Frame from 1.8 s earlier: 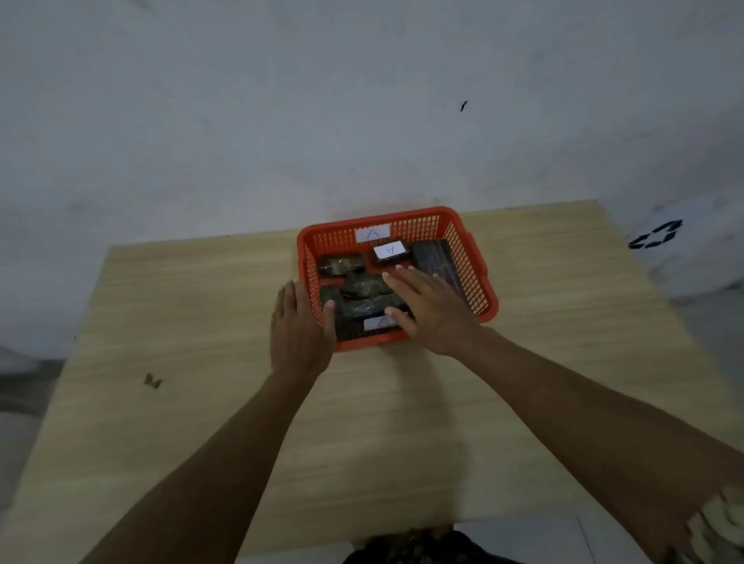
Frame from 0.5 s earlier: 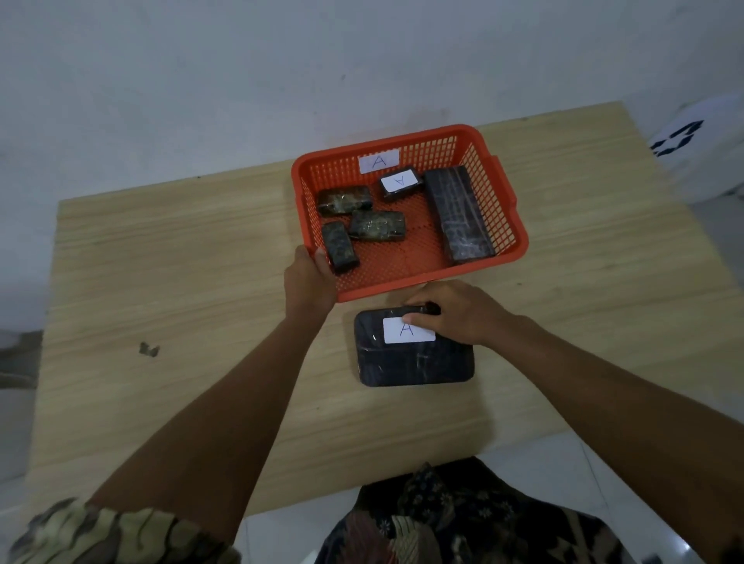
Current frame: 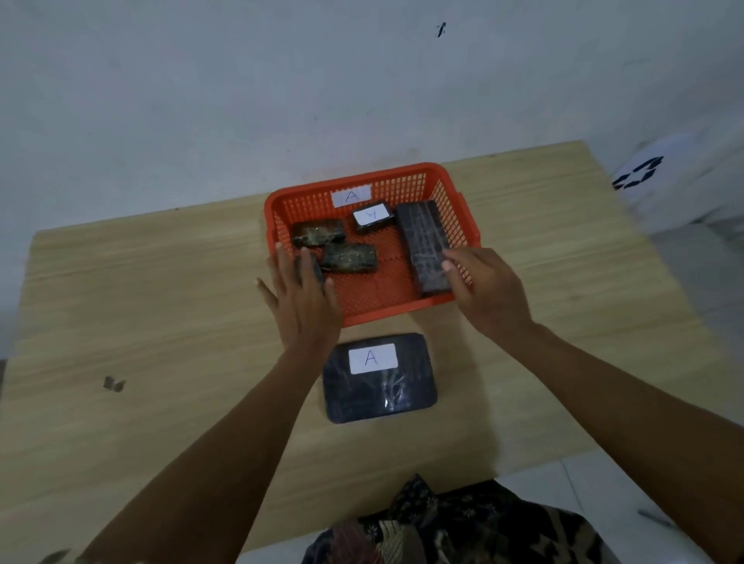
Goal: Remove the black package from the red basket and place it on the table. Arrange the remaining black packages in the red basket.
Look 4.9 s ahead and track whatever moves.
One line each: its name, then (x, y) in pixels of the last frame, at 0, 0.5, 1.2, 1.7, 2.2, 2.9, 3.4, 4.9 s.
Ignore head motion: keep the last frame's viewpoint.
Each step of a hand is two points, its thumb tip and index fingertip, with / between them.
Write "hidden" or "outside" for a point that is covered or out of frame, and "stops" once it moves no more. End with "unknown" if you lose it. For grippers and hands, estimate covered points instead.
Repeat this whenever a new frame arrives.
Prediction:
long black package: (424, 245) (424, 245) (423, 245) (392, 239) (478, 331) (470, 350) stops
small mottled dark package: (350, 257) (350, 257) (350, 257) (350, 257) (350, 257) (350, 257) (350, 257) (372, 275)
left hand: (327, 277)/(303, 250) (428, 249)/(405, 264) (435, 257)/(404, 255) (410, 217)/(384, 233) (519, 350)/(465, 325) (477, 335)/(458, 308) (323, 255)/(302, 234) (283, 253)/(280, 262)
right hand: (451, 263)/(451, 249) (463, 213)/(466, 195) (469, 217)/(453, 222) (468, 219)/(453, 223) (464, 226)/(457, 229) (467, 223)/(458, 235) (390, 234)/(385, 223) (368, 268)/(370, 271)

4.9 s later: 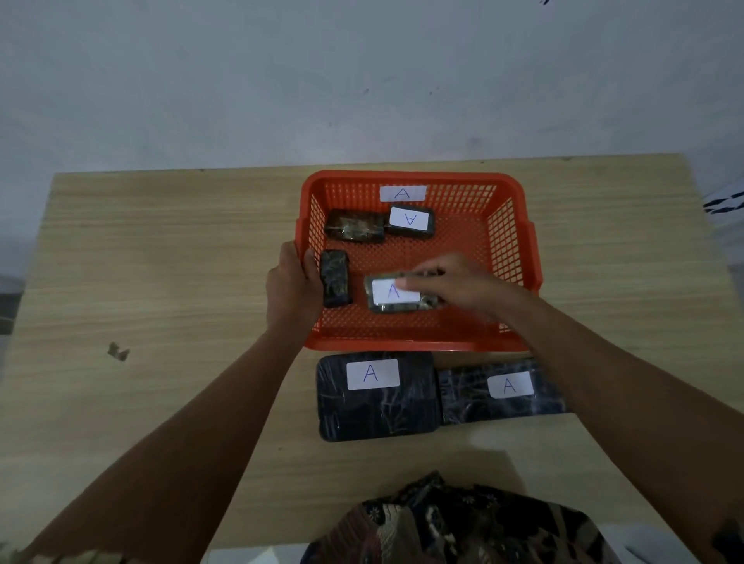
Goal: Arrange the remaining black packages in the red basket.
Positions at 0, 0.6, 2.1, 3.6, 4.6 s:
small mottled dark package: (403, 292) (349, 319) stops
small rounded black package: (335, 277) (335, 277) (363, 264) (351, 276) (351, 276)
small brownish wrapped package: (355, 226) (355, 226) (355, 226) (350, 228) (417, 263)
right hand: (400, 284)/(401, 283) (350, 317)/(350, 305) (367, 266)/(361, 245) (358, 244)/(349, 208) (412, 249)/(406, 250)

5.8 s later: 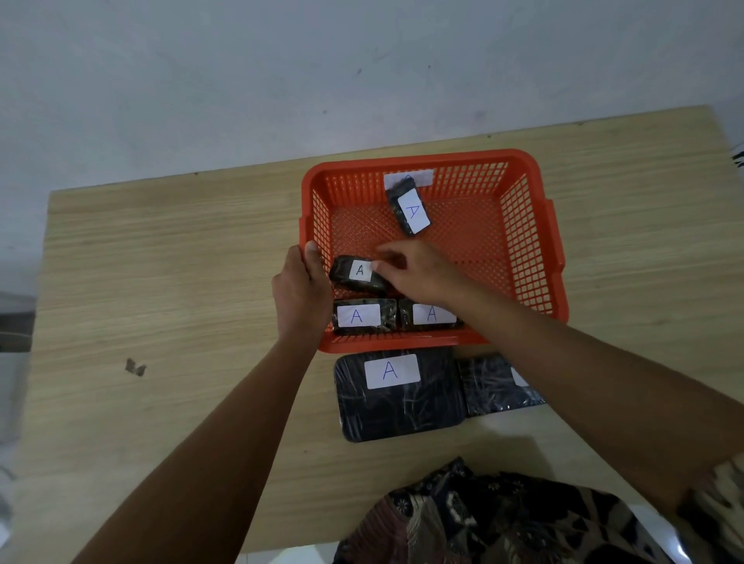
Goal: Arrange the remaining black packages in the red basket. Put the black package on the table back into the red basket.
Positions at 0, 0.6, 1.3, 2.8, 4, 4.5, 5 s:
wide flat black package: (400, 393) (400, 393) (400, 393) (401, 390) (427, 255) (388, 209) (392, 219)
small black labelled package: (409, 207) (409, 207) (407, 216) (418, 276) stops
left hand: (308, 244)/(318, 265) (309, 242)/(320, 266) (309, 242)/(319, 264) (370, 381)/(332, 379) (411, 244)/(378, 230) (374, 199)/(347, 173) (384, 221)/(365, 200)
right hand: (372, 262)/(373, 251) (373, 246)/(374, 239) (417, 218)/(414, 206) (524, 291)/(548, 249) (561, 233)/(543, 249) (551, 225)/(540, 239) (553, 226)/(540, 242)

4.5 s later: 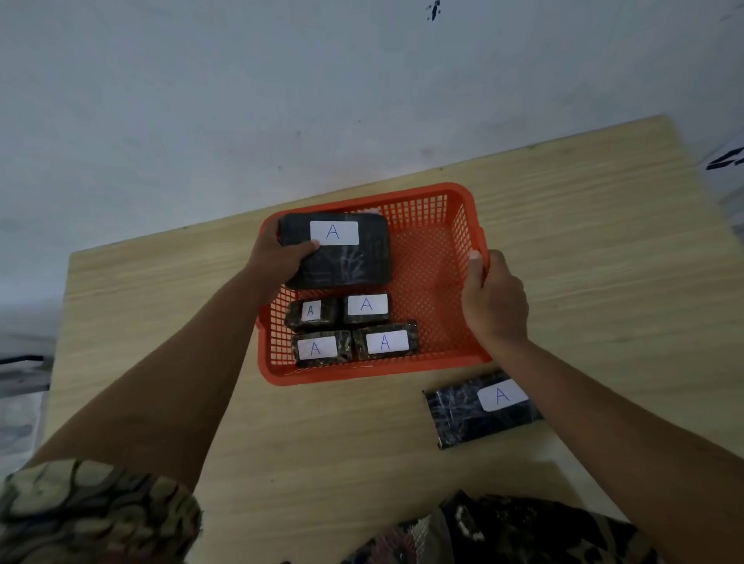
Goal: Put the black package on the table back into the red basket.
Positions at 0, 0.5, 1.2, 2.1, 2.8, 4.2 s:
long black package: (493, 404) (493, 404) (493, 404) (450, 437) (432, 281) (434, 279)
left hand: (319, 242)/(296, 220) (333, 260)/(317, 242) (287, 309)/(256, 284) (262, 303)/(269, 313) (263, 305)/(271, 321) (262, 305)/(270, 319)
right hand: (479, 253)/(476, 265) (480, 254)/(476, 268) (487, 295)/(479, 297) (418, 457)/(426, 414) (399, 249)/(441, 243) (418, 272)/(448, 241)

